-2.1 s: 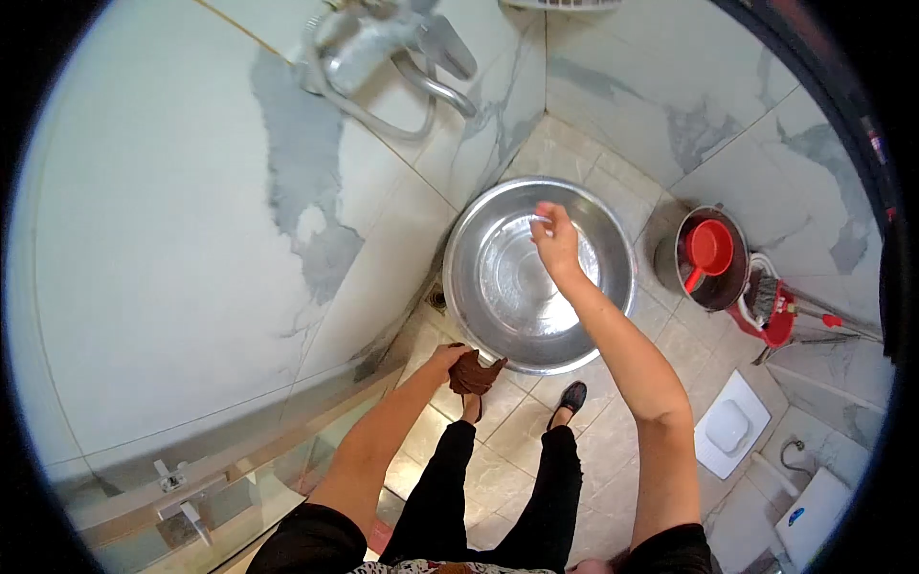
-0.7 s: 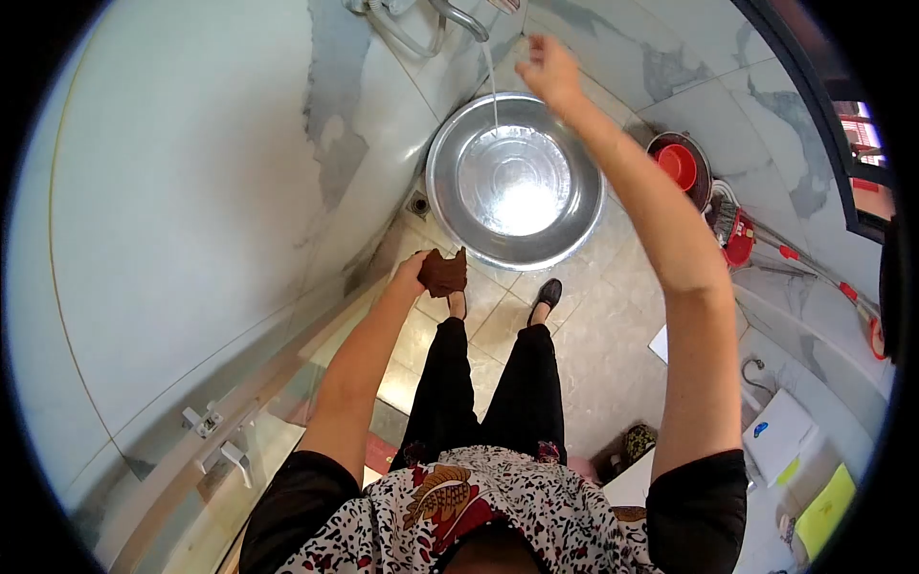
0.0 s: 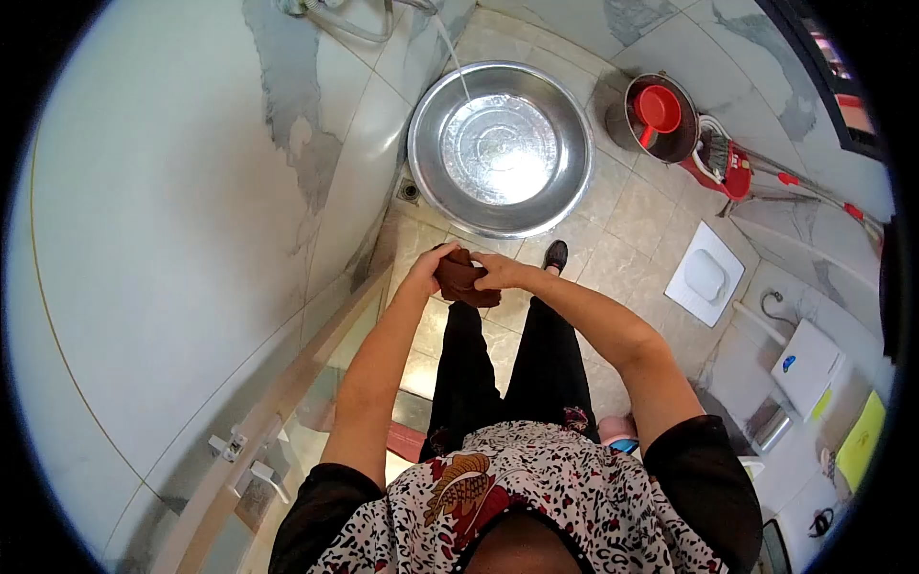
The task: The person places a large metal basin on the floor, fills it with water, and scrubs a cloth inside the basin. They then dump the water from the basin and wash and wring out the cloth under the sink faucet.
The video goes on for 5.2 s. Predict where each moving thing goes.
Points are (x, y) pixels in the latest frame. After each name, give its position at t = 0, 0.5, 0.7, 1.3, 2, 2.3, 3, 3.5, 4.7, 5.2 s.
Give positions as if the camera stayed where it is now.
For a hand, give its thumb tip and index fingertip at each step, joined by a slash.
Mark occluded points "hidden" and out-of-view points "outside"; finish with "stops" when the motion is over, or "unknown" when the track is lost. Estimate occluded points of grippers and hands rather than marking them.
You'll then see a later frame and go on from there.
brown cloth: (464, 278) (479, 305) (524, 329) (643, 450) (700, 530) (705, 534) (706, 536) (699, 517) (693, 492) (696, 488)
left hand: (454, 243)/(459, 247) (465, 269)/(479, 266) (507, 317)/(518, 307) (642, 445)/(647, 432) (691, 525)/(710, 515) (714, 505)/(716, 506) (725, 532)/(721, 527) (709, 521)/(702, 520) (702, 491)/(701, 493) (704, 493)/(700, 493)
right hand: (476, 286)/(467, 259) (479, 298)/(475, 298) (528, 337)/(521, 319) (652, 453)/(655, 441) (714, 539)/(712, 530) (712, 555)/(712, 550) (696, 551)/(694, 547) (703, 527)/(701, 524) (694, 497)/(694, 493) (693, 497)/(695, 491)

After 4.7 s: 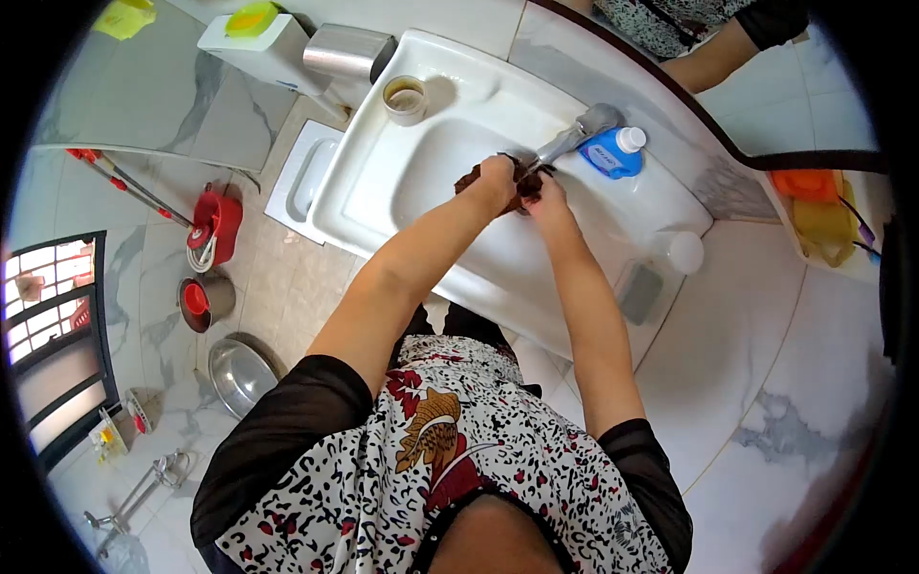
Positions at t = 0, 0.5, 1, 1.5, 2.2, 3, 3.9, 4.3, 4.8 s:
brown cloth: (517, 184) (501, 185) (524, 187) (517, 207) (514, 183) (519, 200) (520, 201) (519, 182) (534, 192)
left hand: (512, 160)/(522, 159) (515, 154)/(522, 162) (520, 156)/(514, 170) (526, 157)/(513, 156) (563, 206)/(548, 195) (528, 162)/(515, 167) (521, 164)/(515, 173) (498, 205)/(502, 183) (524, 204)/(521, 157)
right hand: (543, 167)/(533, 169) (543, 170)/(523, 173) (530, 159)/(513, 159) (536, 159)/(519, 165) (544, 162)/(515, 155) (526, 165)/(511, 165) (528, 169)/(509, 165) (558, 170)/(546, 168) (557, 169)/(537, 170)

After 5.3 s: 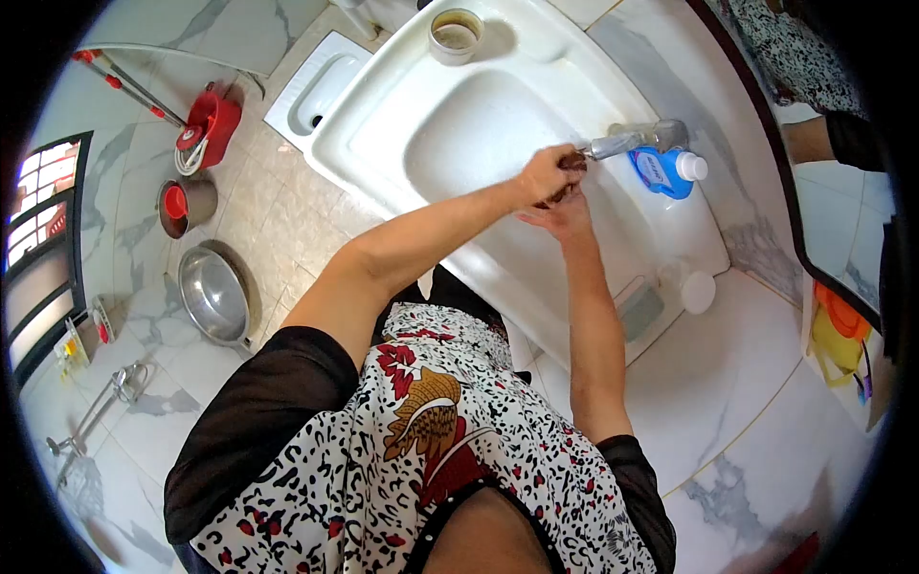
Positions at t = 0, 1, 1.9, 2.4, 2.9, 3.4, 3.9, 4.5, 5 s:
brown cloth: (564, 175) (562, 174) (548, 163) (537, 161) (557, 168) (583, 181) (593, 152) (569, 160) (569, 155)
chrome sink faucet handle: (656, 135) (656, 135) (656, 135) (656, 135) (656, 135) (656, 135) (654, 134) (653, 134) (633, 135)
left hand: (582, 178)/(582, 163) (549, 163)/(545, 157) (552, 139)/(543, 136) (587, 197)/(580, 193) (527, 191)/(539, 162) (554, 179)/(570, 153) (565, 171)/(563, 135) (552, 159)/(541, 121) (550, 149)/(541, 114)
right hand: (577, 178)/(564, 178) (602, 171)/(603, 169) (577, 160)/(561, 159) (574, 153)/(551, 149) (589, 155)/(573, 161) (625, 159)/(623, 165) (677, 128)/(653, 134) (677, 160)/(612, 155) (646, 147)/(606, 158)

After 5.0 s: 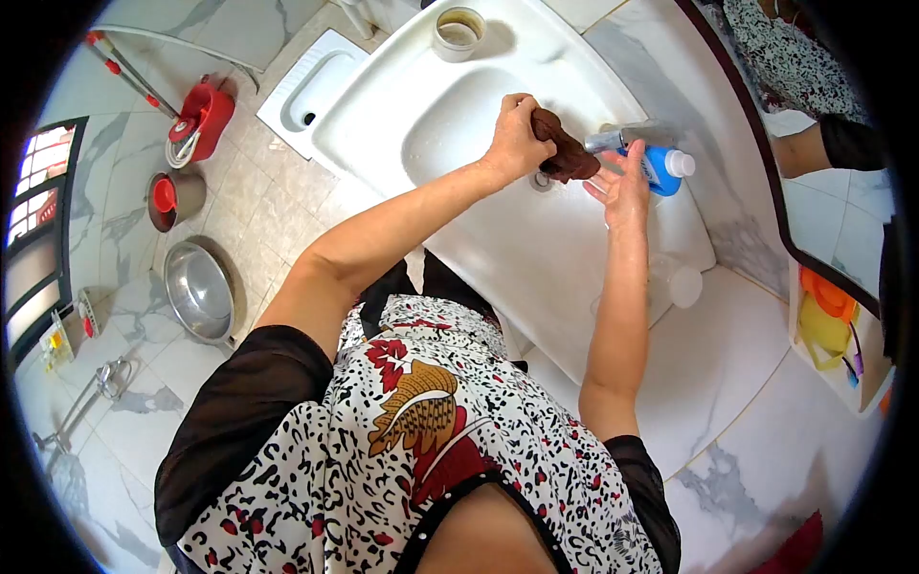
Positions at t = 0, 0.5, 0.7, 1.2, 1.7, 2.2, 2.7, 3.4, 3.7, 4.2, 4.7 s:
brown cloth: (566, 151) (545, 198) (528, 177) (517, 179) (520, 170) (500, 167) (499, 168) (525, 198) (525, 190) (352, 183) (226, 310)
left hand: (548, 145)/(540, 111) (543, 214)/(557, 189) (528, 171)/(538, 143) (510, 137)/(552, 144) (550, 152)/(556, 154) (496, 135)/(506, 145) (498, 136)/(495, 150) (494, 180)/(485, 183) (449, 224)/(463, 175) (293, 257)/(297, 253) (171, 335)/(178, 327)
right hand: (639, 144)/(600, 156) (554, 169)/(526, 159) (555, 170)/(523, 170) (529, 185)/(502, 181) (490, 184)/(501, 187) (474, 182)/(488, 184) (473, 185)/(485, 193) (622, 192)/(615, 198) (626, 161)/(610, 180) (363, 89)/(338, 115) (188, 317)/(199, 328)

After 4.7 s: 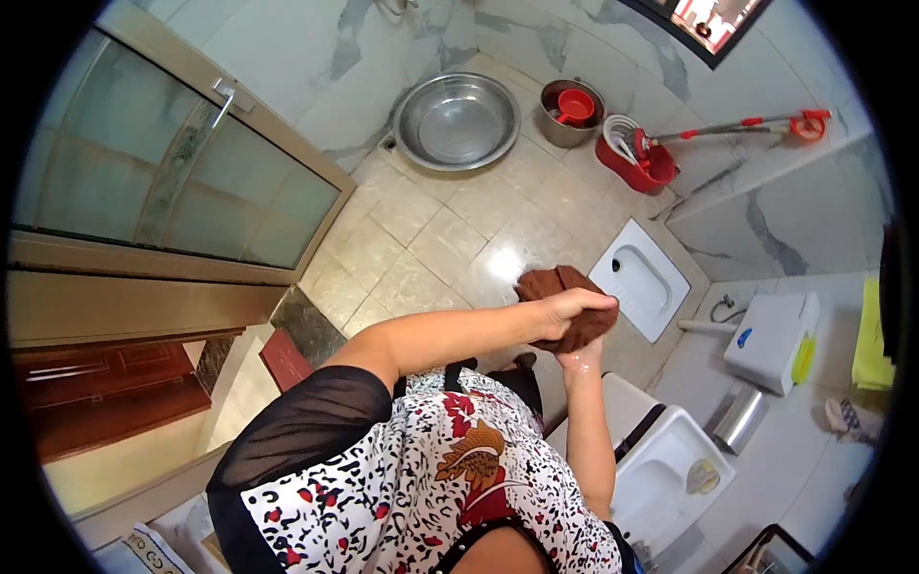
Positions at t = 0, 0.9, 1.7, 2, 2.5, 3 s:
brown cloth: (569, 307) (480, 169) (454, 97) (456, 86) (452, 89) (430, 115)
left hand: (610, 294)/(612, 306) (527, 133)/(517, 137) (430, 59)/(430, 68) (433, 63)/(427, 67) (429, 70)/(423, 73) (393, 173)/(391, 178)
right hand: (602, 299)/(570, 282) (470, 161)/(459, 158) (440, 63)/(432, 77) (445, 65)/(452, 73) (454, 70)/(462, 67) (486, 98)/(489, 101)

